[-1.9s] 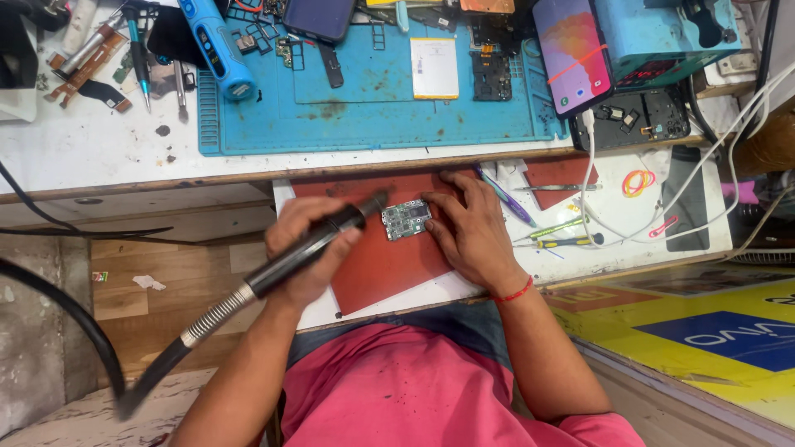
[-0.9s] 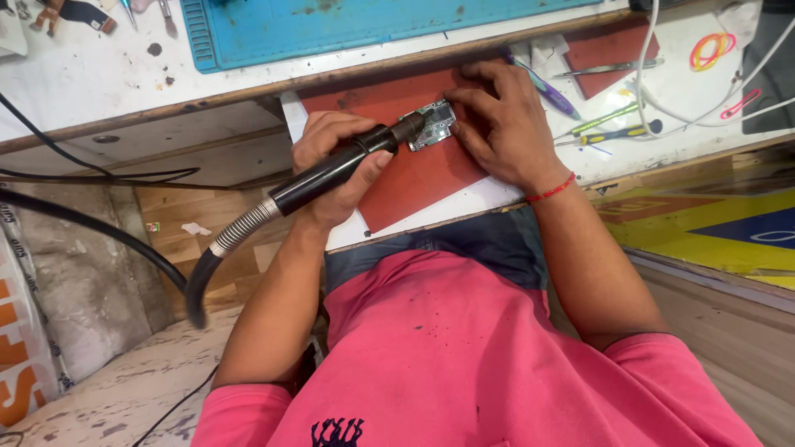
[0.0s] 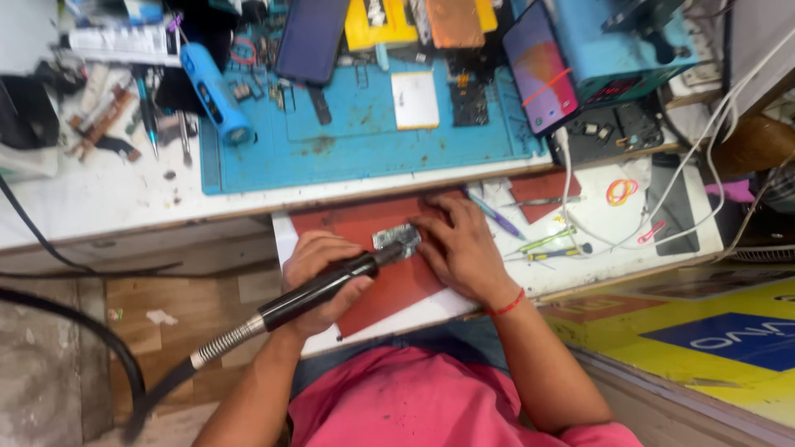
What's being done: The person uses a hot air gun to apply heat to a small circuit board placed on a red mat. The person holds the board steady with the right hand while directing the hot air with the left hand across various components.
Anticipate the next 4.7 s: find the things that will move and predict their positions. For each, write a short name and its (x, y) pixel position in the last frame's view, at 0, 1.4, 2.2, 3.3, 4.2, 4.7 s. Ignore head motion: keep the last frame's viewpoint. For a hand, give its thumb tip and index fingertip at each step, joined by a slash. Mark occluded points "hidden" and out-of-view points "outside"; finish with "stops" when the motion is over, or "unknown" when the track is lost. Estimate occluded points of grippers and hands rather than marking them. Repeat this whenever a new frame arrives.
left hand: (369, 283)/(354, 253) (372, 275)/(356, 248) (376, 261)/(357, 236) (372, 255)/(357, 235) (380, 261)/(364, 236) (372, 257)/(357, 236)
right hand: (423, 247)/(416, 221) (423, 243)/(421, 218) (427, 241)/(423, 216) (429, 235)/(422, 210) stops

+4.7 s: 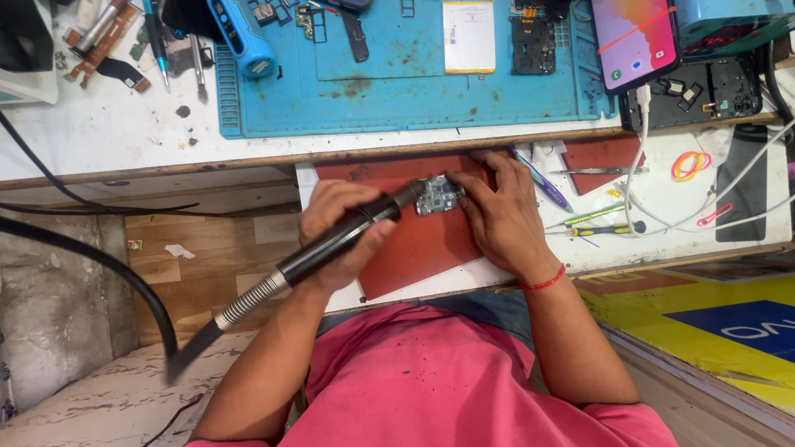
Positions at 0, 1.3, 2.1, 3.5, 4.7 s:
black hot air gun: (335, 241) (350, 251) (338, 236) (348, 240) (343, 244)
left hand: (395, 225)/(379, 200) (408, 252)/(395, 215) (395, 222)/(379, 193) (407, 238)/(393, 205) (401, 238)/(387, 208)
right hand: (464, 199)/(451, 172) (457, 208)/(449, 178) (456, 205)/(452, 173) (465, 212)/(468, 189) (450, 204)/(448, 171)

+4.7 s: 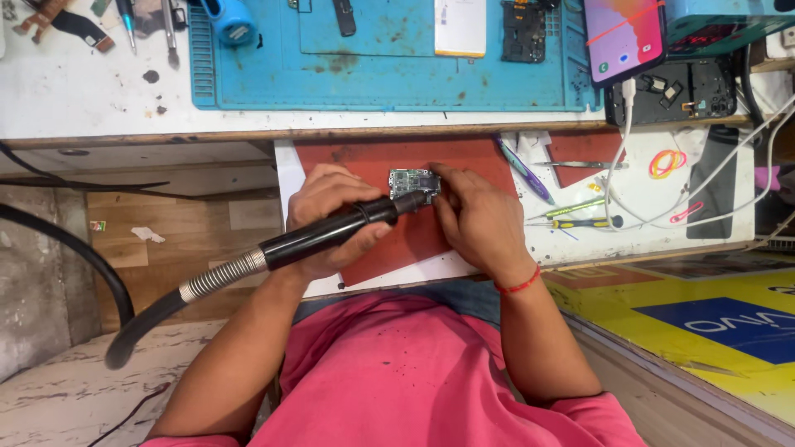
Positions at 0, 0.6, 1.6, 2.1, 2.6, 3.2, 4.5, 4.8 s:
black hot air gun: (327, 233) (319, 230) (334, 240) (327, 236) (329, 235) (328, 231) (337, 235) (296, 257)
left hand: (386, 229)/(373, 198) (381, 216)/(366, 192) (394, 239)/(381, 210) (392, 226)/(375, 196) (391, 227)/(374, 194) (388, 223)/(374, 190) (398, 232)/(384, 197) (360, 234)/(345, 204)

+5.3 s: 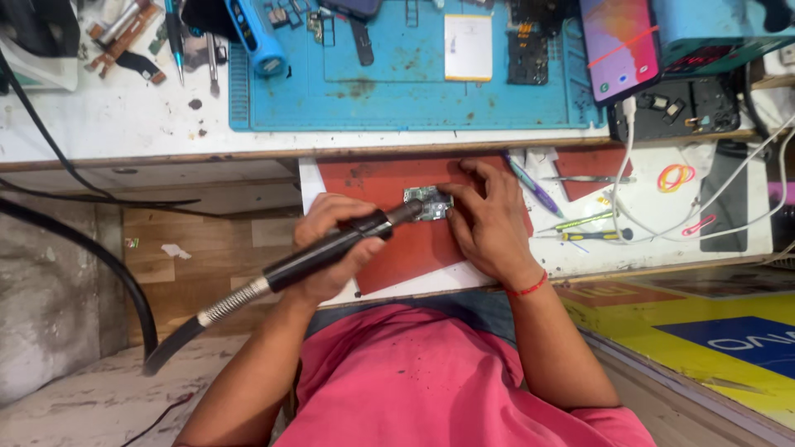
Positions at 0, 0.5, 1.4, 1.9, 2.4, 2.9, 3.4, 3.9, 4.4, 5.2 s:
black hot air gun: (324, 252) (323, 233) (336, 226) (335, 225) (334, 233) (337, 236) stops
left hand: (381, 242)/(369, 212) (376, 214)/(364, 195) (393, 222)/(379, 197) (387, 208)/(371, 187) (390, 223)/(375, 199) (396, 232)/(380, 202) (400, 238)/(387, 208) (398, 231)/(385, 204) (397, 221)/(382, 194) (407, 229)/(392, 195)

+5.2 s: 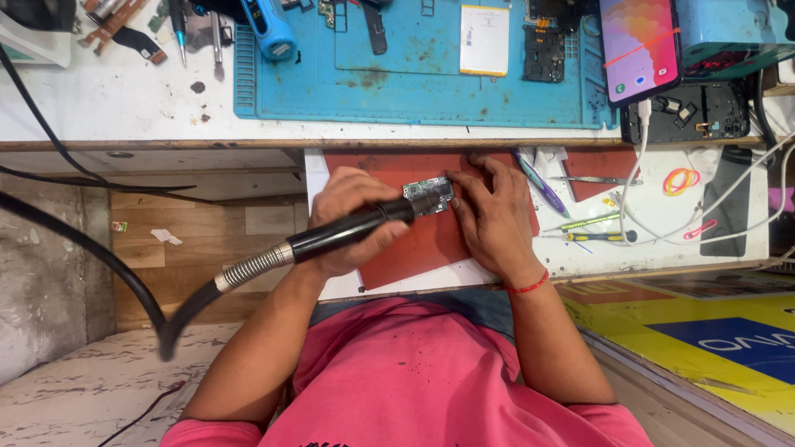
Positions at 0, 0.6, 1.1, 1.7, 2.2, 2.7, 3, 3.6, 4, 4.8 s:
black hot air gun: (349, 230) (329, 224) (328, 223) (342, 233) (330, 228) (338, 256) (328, 261) (327, 272) (352, 281) (346, 271)
left hand: (418, 227)/(404, 191) (386, 201)/(374, 185) (383, 205)/(372, 187) (398, 221)/(387, 199) (383, 215)/(370, 189) (392, 233)/(374, 213) (377, 230)/(362, 215) (377, 234)/(358, 216) (408, 260)/(385, 231) (404, 246)/(378, 220)
right hand: (455, 199)/(452, 173) (454, 203)/(447, 169) (453, 203)/(453, 173) (456, 203)/(457, 173) (453, 200)/(450, 171) (458, 203)/(428, 170) (457, 211)/(428, 176) (448, 210)/(431, 170) (453, 213)/(435, 170) (454, 206)/(440, 178)

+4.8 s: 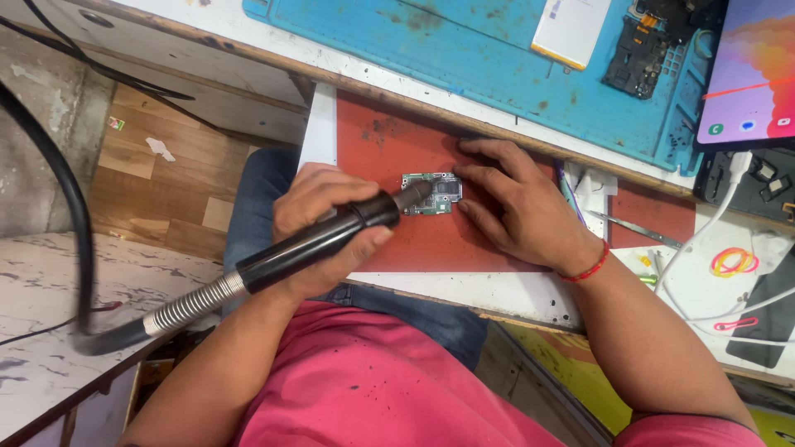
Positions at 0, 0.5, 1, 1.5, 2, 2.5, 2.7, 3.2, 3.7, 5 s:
black hot air gun: (316, 243) (319, 250) (324, 254) (325, 258) (324, 252) (294, 236) (299, 241) (292, 238) (298, 241) (324, 245)
left hand: (393, 234)/(372, 194) (392, 243)/(378, 208) (398, 254)/(383, 209) (395, 254)/(381, 215) (394, 241)/(376, 204) (363, 207)/(348, 181) (370, 217)/(351, 186) (360, 214)/(345, 182) (371, 216)/(354, 182) (408, 240)/(389, 191)

